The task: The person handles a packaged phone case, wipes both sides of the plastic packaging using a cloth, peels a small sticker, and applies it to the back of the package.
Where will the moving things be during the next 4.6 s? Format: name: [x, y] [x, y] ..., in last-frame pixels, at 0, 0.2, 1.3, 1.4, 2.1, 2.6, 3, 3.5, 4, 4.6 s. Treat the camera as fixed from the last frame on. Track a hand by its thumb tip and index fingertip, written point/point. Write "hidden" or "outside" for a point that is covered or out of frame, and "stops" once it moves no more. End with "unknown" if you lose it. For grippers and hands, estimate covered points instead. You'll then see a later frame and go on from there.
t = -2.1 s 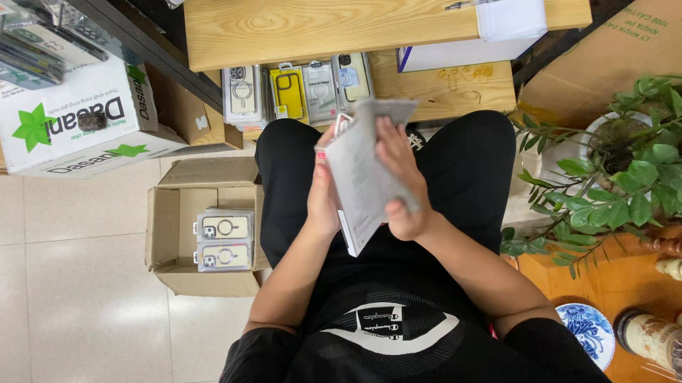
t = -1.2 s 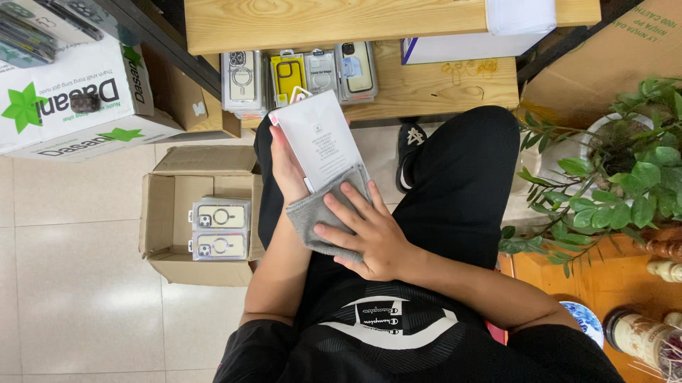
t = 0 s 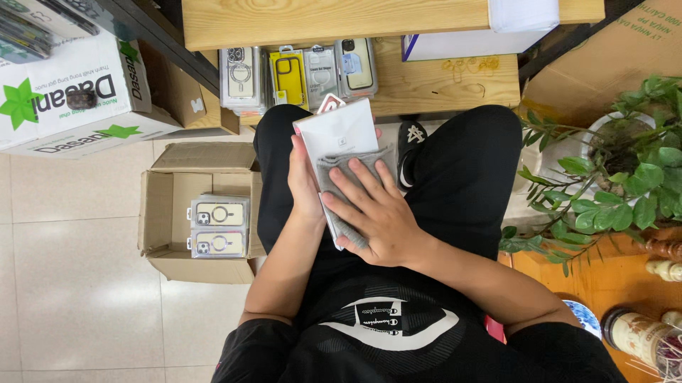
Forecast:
packaged white phone case: [343, 170] [332, 161] [365, 191] [367, 193] [319, 155] [366, 189] [342, 159] [310, 154] [321, 158] [324, 163]
gray cleaning cloth: [355, 197] [357, 214] [363, 147] [372, 142] [374, 190] [374, 150] [344, 196] [376, 204] [342, 197] [399, 177]
small white triangular hang tab: [330, 103] [313, 97] hidden hidden [278, 101] [307, 103] [328, 104] hidden hidden [288, 122]
left hand: [295, 128]/[341, 116] [270, 124]/[328, 102] [346, 150]/[343, 128] [339, 167]/[361, 134] [263, 148]/[288, 100] [334, 156]/[363, 134] [290, 118]/[350, 113] [256, 125]/[287, 105] [262, 128]/[296, 116] [257, 132]/[295, 119]
right hand: [334, 242]/[319, 196] [339, 260]/[319, 225] [338, 196]/[332, 138] [349, 185]/[354, 125] [380, 194]/[370, 161] [359, 204]/[347, 141] [330, 252]/[309, 210] [410, 231]/[377, 207] [330, 243]/[321, 209] [415, 183]/[399, 163]

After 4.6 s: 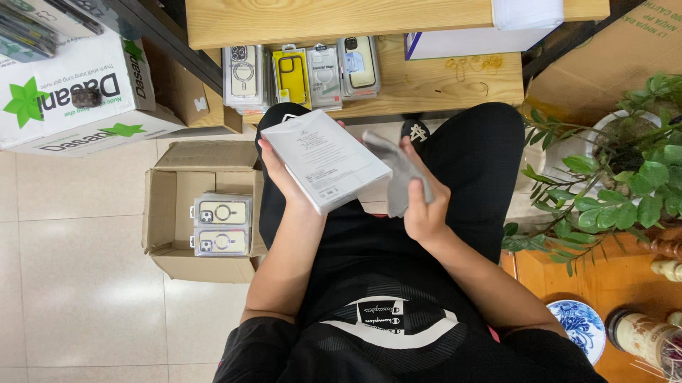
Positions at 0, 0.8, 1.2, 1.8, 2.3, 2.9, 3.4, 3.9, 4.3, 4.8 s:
packaged white phone case: [324, 160] [317, 165] [347, 170] [352, 27] [338, 12] [355, 48] [354, 57] [360, 64] [361, 67] [363, 57]
gray cleaning cloth: [399, 173] [398, 167] [419, 140] [429, 27] [409, 15] outside stops
small white triangular hang tab: [288, 118] [311, 106] [325, 99] outside outside outside hidden hidden hidden hidden
left hand: [256, 128]/[296, 115] [248, 146]/[280, 111] [286, 136]/[344, 98] outside outside outside outside/[388, 8] outside/[394, 14] outside/[390, 19] outside/[394, 3]
right hand: [415, 179]/[399, 160] [412, 169]/[398, 147] [452, 113]/[423, 111] [473, 3]/[446, 7] [417, 22]/[421, 31] outside [387, 25]/outside [395, 30]/[387, 4] [405, 20]/[391, 2] [398, 30]/outside

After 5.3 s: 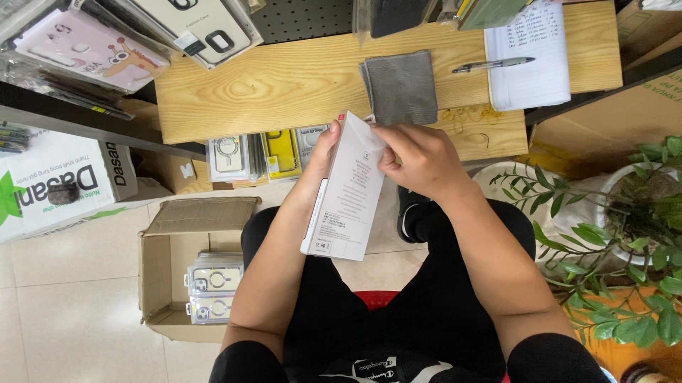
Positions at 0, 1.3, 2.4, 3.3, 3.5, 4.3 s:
packaged white phone case: [346, 189] [346, 192] [351, 186] [338, 184] [321, 141] [260, 105]
small white triangular hang tab: hidden [375, 121] [381, 131] [400, 129] [417, 102] [388, 112]
left hand: [339, 121]/[378, 125] [337, 128]/[381, 138] [353, 170]/[377, 127] [355, 178]/[352, 120] [347, 149]/[316, 99] [318, 81]/[293, 59]
right hand: [391, 146]/[372, 130] [408, 129]/[402, 135] [394, 126]/[389, 124] [412, 125]/[407, 131] [425, 108]/[419, 110] [395, 126]/[405, 121]

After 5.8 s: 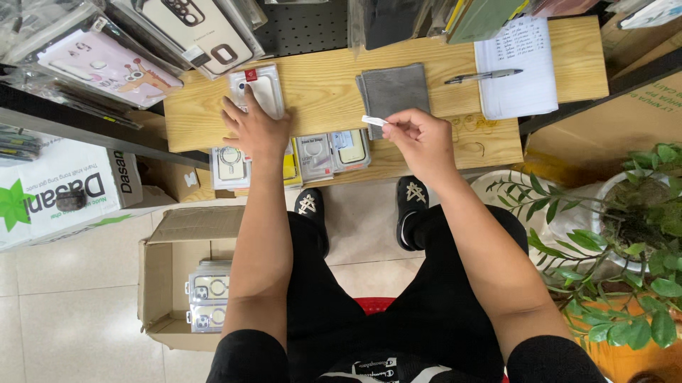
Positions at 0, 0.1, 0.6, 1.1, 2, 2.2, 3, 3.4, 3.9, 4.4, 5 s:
gray cleaning cloth: [394, 98] [394, 98] [394, 98] [394, 101] [395, 158] [377, 155] [387, 140] [386, 148] [398, 147] [392, 148] [390, 157]
small white triangular hang tab: [373, 121] [373, 119] [371, 138] [333, 131] [379, 152] [354, 134] [357, 132] [355, 134] [366, 145] [360, 145] [344, 142]
left hand: [288, 114]/[250, 89] [293, 109]/[259, 85] [372, 135]/[372, 132] [329, 123]/[329, 126] [376, 160]/[369, 155] [354, 142]/[344, 142] [368, 145]/[352, 145] [367, 152]/[350, 148] [383, 161]/[372, 138] [382, 161]/[368, 137] [352, 157]/[342, 133]
right hand: [386, 128]/[386, 120] [386, 128]/[386, 119] [388, 125]/[388, 111] [408, 112]/[419, 120] [386, 148]/[391, 139] [391, 165]/[391, 156] [376, 138]/[389, 114] [373, 145]/[383, 115] [374, 145]/[393, 110] [371, 148]/[389, 111] [371, 162]/[386, 114]

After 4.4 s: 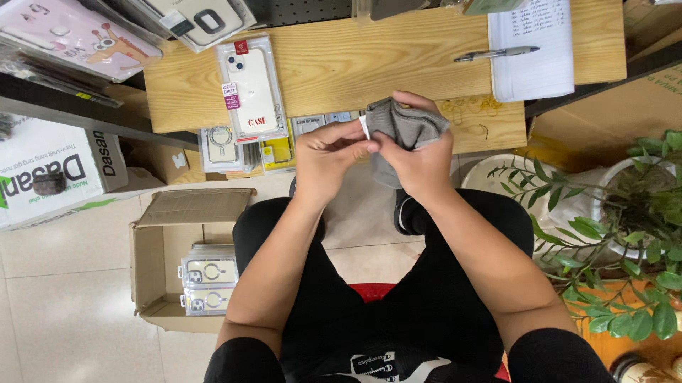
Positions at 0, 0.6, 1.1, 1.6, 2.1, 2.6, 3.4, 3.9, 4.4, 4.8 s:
gray cleaning cloth: [403, 133] [400, 143] [412, 127] [409, 123] [400, 138] [416, 141] [424, 132] [414, 146] [391, 163] [384, 172]
small white triangular hang tab: [364, 128] [346, 124] [373, 139] [380, 142] [353, 128] [359, 142] [345, 150] [362, 150] [353, 138] [348, 148]
left hand: [389, 146]/[373, 120] [355, 141]/[344, 114] [390, 159]/[375, 134] [398, 161]/[385, 138] [368, 149]/[352, 122] [372, 160]/[359, 132] [349, 164]/[342, 129] [374, 167]/[361, 143] [369, 154]/[356, 136] [365, 156]/[352, 144]
right hand: [377, 132]/[398, 91] [376, 147]/[395, 93] [383, 130]/[409, 84] [385, 125]/[408, 87] [378, 139]/[397, 93] [385, 141]/[415, 102] [392, 134]/[414, 88] [382, 141]/[408, 113] [370, 156]/[370, 147] [371, 165]/[364, 154]

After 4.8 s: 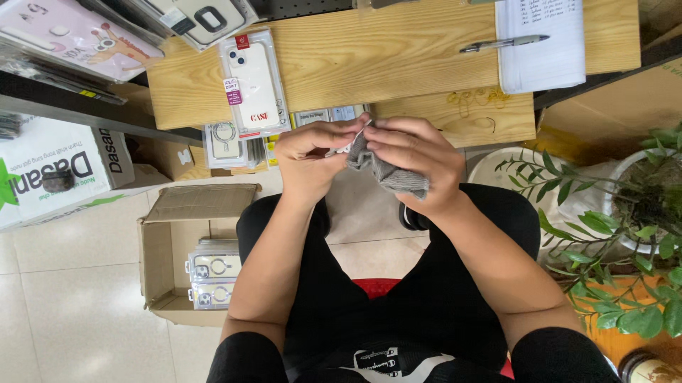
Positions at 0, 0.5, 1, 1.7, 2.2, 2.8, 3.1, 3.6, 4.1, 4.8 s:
gray cleaning cloth: [386, 167] [388, 169] [403, 132] [403, 130] [404, 132] [409, 130] [397, 140] [396, 139] [397, 146] [408, 142]
small white triangular hang tab: [350, 143] [361, 140] [347, 140] [365, 134] [356, 120] [378, 132] [358, 123] [359, 124] [355, 124] [371, 138]
left hand: [367, 150]/[354, 139] [375, 148]/[368, 135] [364, 157]/[348, 131] [376, 142]/[367, 109] [367, 134]/[343, 101] [390, 153]/[371, 117] [378, 147]/[356, 113] [375, 148]/[356, 116] [371, 147]/[351, 115] [383, 158]/[364, 124]
right hand: [372, 159]/[365, 148] [376, 155]/[372, 151] [400, 124]/[399, 122] [382, 121]/[388, 119] [388, 119]/[395, 112] [388, 125]/[398, 95] [380, 130]/[385, 108] [378, 130]/[381, 109] [378, 136]/[384, 119] [387, 133]/[398, 120]

